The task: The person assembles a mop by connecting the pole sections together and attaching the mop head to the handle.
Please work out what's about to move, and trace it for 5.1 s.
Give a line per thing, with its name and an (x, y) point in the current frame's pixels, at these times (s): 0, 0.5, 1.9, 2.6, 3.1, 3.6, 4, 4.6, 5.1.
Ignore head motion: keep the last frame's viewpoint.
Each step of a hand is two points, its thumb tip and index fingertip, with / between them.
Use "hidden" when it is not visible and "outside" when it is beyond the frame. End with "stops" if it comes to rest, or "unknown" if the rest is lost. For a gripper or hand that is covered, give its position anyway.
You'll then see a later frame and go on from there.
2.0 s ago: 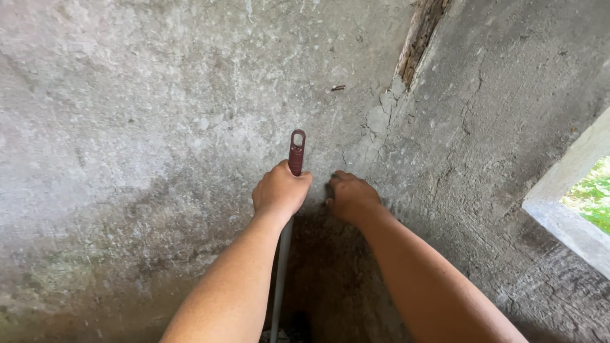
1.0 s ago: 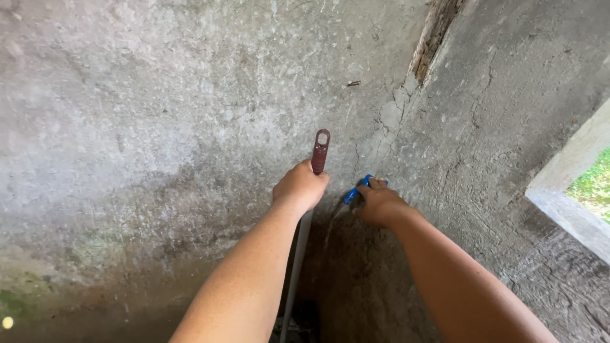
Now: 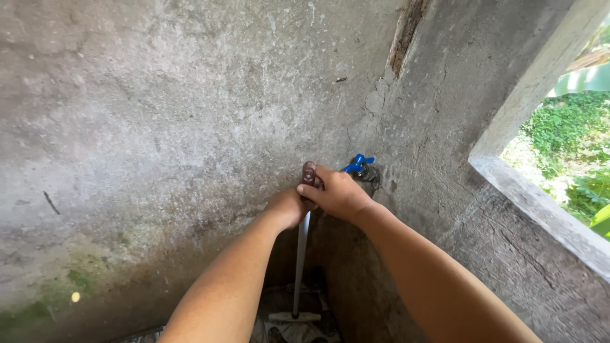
mop with gray pole and maroon grip: (302, 240) (315, 254) (301, 319) (316, 341) outside outside outside outside outside
left hand: (315, 203)/(310, 202) (307, 213)/(298, 196) (323, 261)/(306, 248) (344, 294)/(328, 278) (341, 322)/(315, 310) (331, 318)/(308, 314) (340, 284)/(311, 279) (352, 315)/(316, 317) outside/(334, 333)
right hand: (302, 189)/(314, 182) (318, 194)/(332, 193) (304, 263)/(315, 259) (314, 285)/(321, 277) (312, 323)/(311, 300) (301, 322)/(318, 300) (315, 295)/(320, 273) (321, 318)/(325, 307) outside/(314, 312)

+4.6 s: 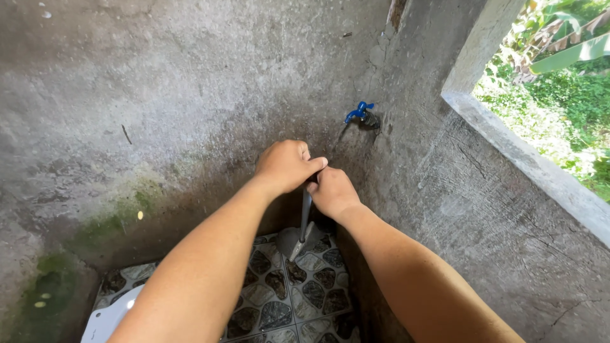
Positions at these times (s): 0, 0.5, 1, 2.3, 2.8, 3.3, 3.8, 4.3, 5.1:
mop with gray pole and maroon grip: (306, 206) (306, 213) (307, 215) (294, 219) (300, 251) (300, 243) (298, 240) (305, 232) (308, 231)
left hand: (323, 163)/(303, 168) (317, 187)/(314, 178) (318, 183)/(317, 173) (304, 235)/(287, 218) (316, 247)/(294, 227) (313, 240)/(298, 234) (313, 218)/(308, 217) (296, 208)/(294, 206) (292, 206)/(292, 203)
right hand: (310, 184)/(314, 181) (304, 196)/(306, 180) (307, 193)/(314, 178) (288, 233)/(290, 219) (301, 248)/(299, 235) (305, 246)/(303, 238) (299, 223)/(298, 216) (309, 217)/(307, 214) (312, 217)/(307, 214)

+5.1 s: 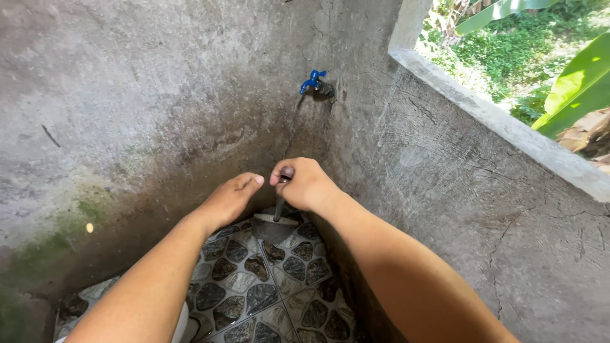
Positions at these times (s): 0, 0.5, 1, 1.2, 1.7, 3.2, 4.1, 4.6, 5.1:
mop with gray pole and maroon grip: (280, 201) (287, 203) (294, 201) (290, 208) (285, 214) (294, 202) (308, 200) (303, 209) (304, 190)
right hand: (282, 186)/(277, 184) (277, 205)/(285, 192) (297, 182)/(302, 176) (291, 197)/(294, 188) (288, 205)/(286, 197) (296, 186)/(298, 170) (318, 158)/(334, 162) (312, 184)/(311, 186) (322, 153)/(319, 157)

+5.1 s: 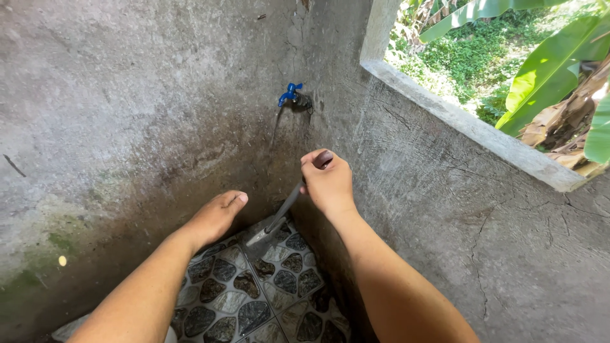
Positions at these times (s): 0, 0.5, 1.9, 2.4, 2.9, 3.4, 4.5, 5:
mop with gray pole and maroon grip: (291, 199) (281, 215) (289, 218) (285, 216) (281, 208) (277, 185) (263, 128) (264, 112)
left hand: (244, 197)/(242, 194) (237, 200)/(236, 200) (249, 202)/(246, 202) (253, 195)/(252, 194) (256, 180)/(251, 173) (260, 147)/(256, 142) (262, 64)/(256, 69) (261, 45)/(259, 59)
right hand: (305, 162)/(303, 165) (289, 203)/(290, 202) (298, 194)/(295, 193) (289, 191)/(290, 188) (283, 179)/(291, 171) (277, 155)/(287, 147) (254, 90)/(263, 87) (287, 92)/(284, 65)

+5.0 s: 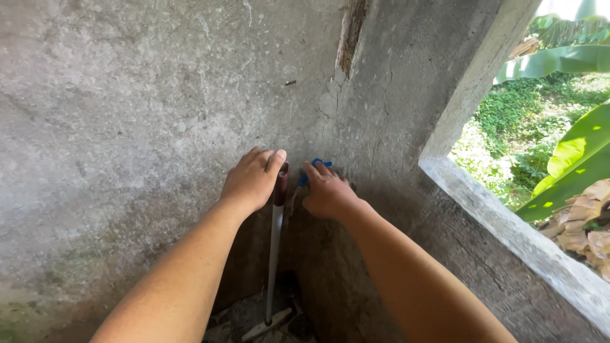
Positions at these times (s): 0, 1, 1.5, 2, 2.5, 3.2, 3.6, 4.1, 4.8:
mop with gray pole and maroon grip: (275, 240) (271, 230) (268, 230) (267, 227) (269, 224) (257, 234) (241, 262) (209, 320) outside
blue tap handle: (321, 164) (314, 181) (313, 176) (317, 174) (322, 172) stops
left hand: (281, 153)/(277, 160) (286, 169)/(280, 146) (278, 176)/(271, 140) (275, 172)/(268, 134) (279, 171)/(271, 133) (256, 175)/(245, 137) (223, 197)/(204, 153) (171, 253)/(134, 201) outside
right hand: (308, 201)/(308, 162) (302, 188)/(313, 167) (301, 187)/(311, 171) (285, 179)/(302, 172) (276, 179)/(281, 173) (268, 203)/(262, 185) (232, 225)/(235, 208) (195, 261)/(191, 244) outside

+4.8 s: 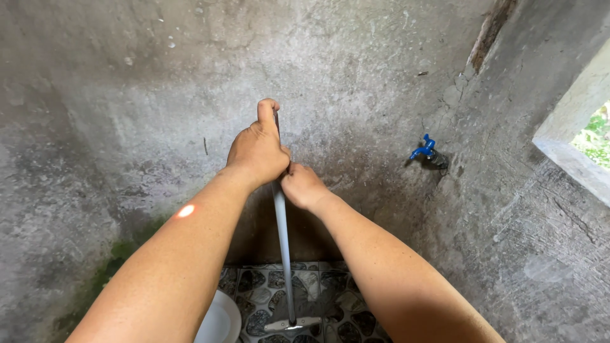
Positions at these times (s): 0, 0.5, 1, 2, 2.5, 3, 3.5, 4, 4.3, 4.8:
mop with gray pole and maroon grip: (282, 224) (269, 257) (271, 260) (253, 287) (200, 338) outside outside outside outside outside
left hand: (280, 149)/(271, 107) (267, 191)/(262, 152) (277, 185)/(265, 180) (245, 189)/(222, 187) (206, 224)/(172, 209) (143, 278)/(106, 264) (72, 328)/(25, 313) outside outside outside
right hand: (283, 171)/(282, 171) (267, 201)/(273, 205) (261, 203)/(272, 212) (241, 219)/(243, 224) (188, 252)/(188, 250) (115, 313)/(102, 318) outside outside outside outside

